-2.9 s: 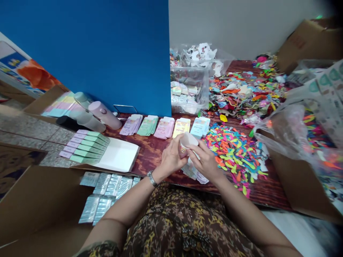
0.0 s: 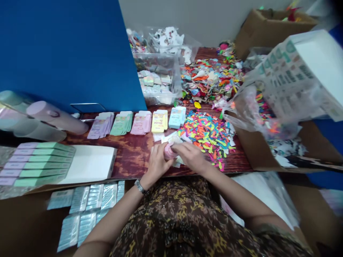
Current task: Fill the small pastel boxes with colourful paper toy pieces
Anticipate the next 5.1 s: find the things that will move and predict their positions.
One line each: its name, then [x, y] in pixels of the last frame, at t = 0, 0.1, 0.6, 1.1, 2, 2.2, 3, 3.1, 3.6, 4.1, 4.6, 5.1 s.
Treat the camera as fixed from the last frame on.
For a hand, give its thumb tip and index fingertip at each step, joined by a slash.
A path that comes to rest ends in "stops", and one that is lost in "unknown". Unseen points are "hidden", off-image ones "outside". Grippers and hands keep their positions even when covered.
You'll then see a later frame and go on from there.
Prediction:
pink printed small box: [169, 151] [172, 150] [176, 149] [178, 149] [187, 146] [189, 144] [180, 140] [180, 139] [176, 135] [170, 136] [165, 142] [162, 148]
black hair tie: hidden hidden hidden hidden hidden hidden hidden hidden [190, 102] [174, 132] [169, 139] [168, 143]
bunch of small colourful toy pieces: hidden hidden hidden [231, 140] [210, 135] [194, 143] hidden hidden hidden hidden hidden hidden
left hand: [173, 156]/[167, 142] [174, 156]/[169, 142] [176, 156]/[169, 141] [178, 158]/[171, 142] [186, 155]/[181, 139] [188, 154]/[184, 137] [182, 152]/[175, 136] [181, 152]/[174, 136] [180, 147]/[172, 132] [178, 145]/[167, 131] [175, 151]/[161, 131] [174, 153]/[164, 135]
right hand: [178, 150]/[171, 149] [179, 152]/[171, 148] [231, 142]/[233, 138] [231, 143]/[231, 141] [208, 137]/[207, 139] [195, 145]/[193, 146] [187, 104]/[188, 100] [183, 105]/[185, 99] [188, 103]/[189, 104] [175, 130]/[177, 128] [178, 139]/[172, 136] [177, 144]/[169, 140]

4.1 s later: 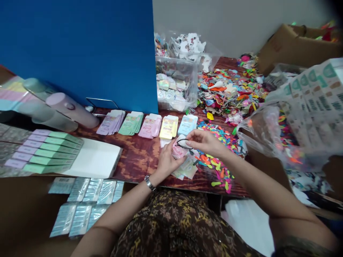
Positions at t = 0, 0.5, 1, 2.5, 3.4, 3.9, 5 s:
pink printed small box: [180, 148] [177, 152] [177, 159] [166, 161] [133, 163] [117, 164] [117, 164]
pink printed small box: hidden hidden hidden hidden [151, 123] [159, 143] [163, 154]
black hair tie: [184, 144] [178, 151] [177, 156] hidden hidden hidden hidden
left hand: [184, 156]/[176, 139] [181, 163]/[170, 140] [180, 166]/[173, 146] [166, 166]/[157, 145] [135, 151]/[121, 138] [163, 152]/[151, 138] [169, 159]/[155, 138]
right hand: [186, 142]/[188, 140] [188, 153]/[181, 148] [186, 159]/[179, 152] [172, 164]/[168, 152] [149, 127]/[148, 118] [160, 147]/[158, 135] [169, 159]/[160, 150]

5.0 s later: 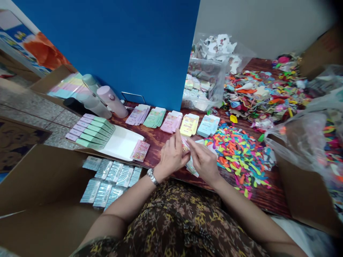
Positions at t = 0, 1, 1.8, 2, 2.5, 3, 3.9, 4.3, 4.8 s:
pink printed small box: [185, 145] [187, 149] [193, 152] [196, 152] [202, 158] [208, 159] [205, 153] [200, 154] [199, 152]
yellow toy piece: [234, 119] [234, 119] [234, 119] [234, 119] [234, 119] [234, 119] [234, 119] [231, 117] [224, 114]
pale sticker packet: hidden [200, 160] [204, 148] hidden hidden hidden hidden hidden hidden
bunch of small colourful toy pieces: hidden hidden hidden hidden [270, 162] [245, 152] [212, 147] hidden hidden
left hand: [188, 152]/[179, 129] [192, 160]/[186, 139] [197, 160]/[191, 144] [199, 161]/[193, 144] [203, 166]/[199, 147] [207, 168]/[205, 149] [204, 161]/[201, 143] [200, 161]/[196, 144] [200, 160]/[196, 142]
right hand: [191, 150]/[184, 140] [204, 163]/[204, 153] [215, 156]/[211, 148] [260, 158]/[256, 152] [266, 163]/[273, 159] [244, 150]/[243, 149] [220, 144]/[216, 141] [231, 117]/[231, 113] [222, 113]/[227, 112]

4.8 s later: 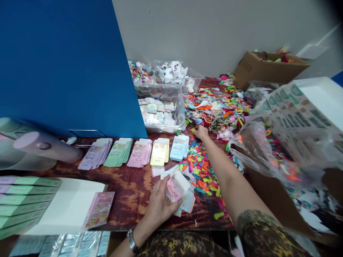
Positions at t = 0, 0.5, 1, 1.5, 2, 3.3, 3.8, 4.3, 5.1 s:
pink printed small box: [176, 188] [178, 186] [178, 188] [179, 187] [179, 188] [161, 199] [159, 214] [156, 217] [132, 214]
yellow toy piece: [193, 131] [194, 131] [195, 131] [195, 131] [194, 131] [170, 187] hidden hidden hidden
left hand: [178, 199]/[170, 176] [181, 198]/[172, 175] [180, 200]/[172, 177] [181, 200]/[172, 176] [182, 200]/[173, 176] [173, 199]/[157, 175] [172, 205]/[158, 182] [170, 207]/[153, 185] [144, 210]/[130, 189]
right hand: [192, 131]/[196, 128] [192, 131]/[195, 129] [192, 130]/[194, 128] [192, 131]/[196, 131] [192, 131]/[196, 131] [175, 190]/[168, 185] [170, 198]/[165, 194] [171, 205]/[163, 190] [153, 217]/[148, 196]

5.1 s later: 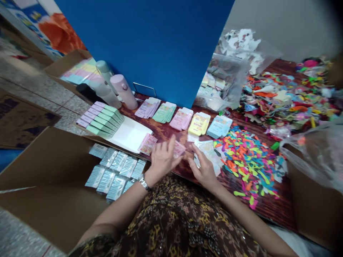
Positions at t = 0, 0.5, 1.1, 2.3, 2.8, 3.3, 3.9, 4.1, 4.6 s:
pink printed small box: [177, 148] [152, 148] stops
pink printed small box: hidden [182, 117] [185, 112] [202, 140] [200, 142] [202, 140] [197, 145] [194, 147] [206, 151]
pale sticker packet: hidden hidden hidden hidden hidden hidden [215, 156] [221, 146] hidden
left hand: [179, 155]/[174, 136] [181, 131]/[173, 117] [188, 121]/[182, 106] [195, 152]/[199, 130] [197, 150]/[197, 126] [206, 153]/[200, 131] [198, 155]/[194, 138] [196, 154]/[192, 140] [203, 157]/[203, 141]
right hand: [189, 159]/[190, 143] [188, 157]/[183, 147] [196, 158]/[190, 149] [207, 138]/[204, 136] [205, 146]/[203, 136] [209, 151]/[207, 144] [228, 161]/[225, 157] [239, 154]/[234, 149] [243, 160]/[240, 153]

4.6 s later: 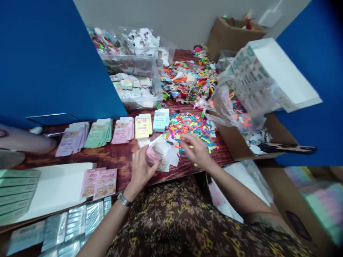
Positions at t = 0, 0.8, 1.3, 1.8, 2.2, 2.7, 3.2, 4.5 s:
pink printed small box: [155, 153] [165, 153] [167, 154] [169, 151] [164, 151] [162, 150] [163, 149] [167, 150]
bunch of small colourful toy pieces: hidden [210, 132] [200, 133] [174, 145] [169, 146] [162, 146] [163, 145] [167, 145]
left hand: [158, 159]/[149, 146] [167, 161]/[160, 146] [169, 161]/[162, 146] [171, 158]/[165, 142] [166, 157]/[160, 142] [164, 157]/[156, 142] [165, 156]/[158, 142] [169, 157]/[162, 142]
right hand: [184, 144]/[179, 139] [208, 134]/[209, 134] [199, 137]/[197, 134] [178, 148]/[178, 150] [170, 151]/[164, 146] [167, 106]/[164, 105] [176, 110]/[169, 109] [185, 104]/[185, 105]

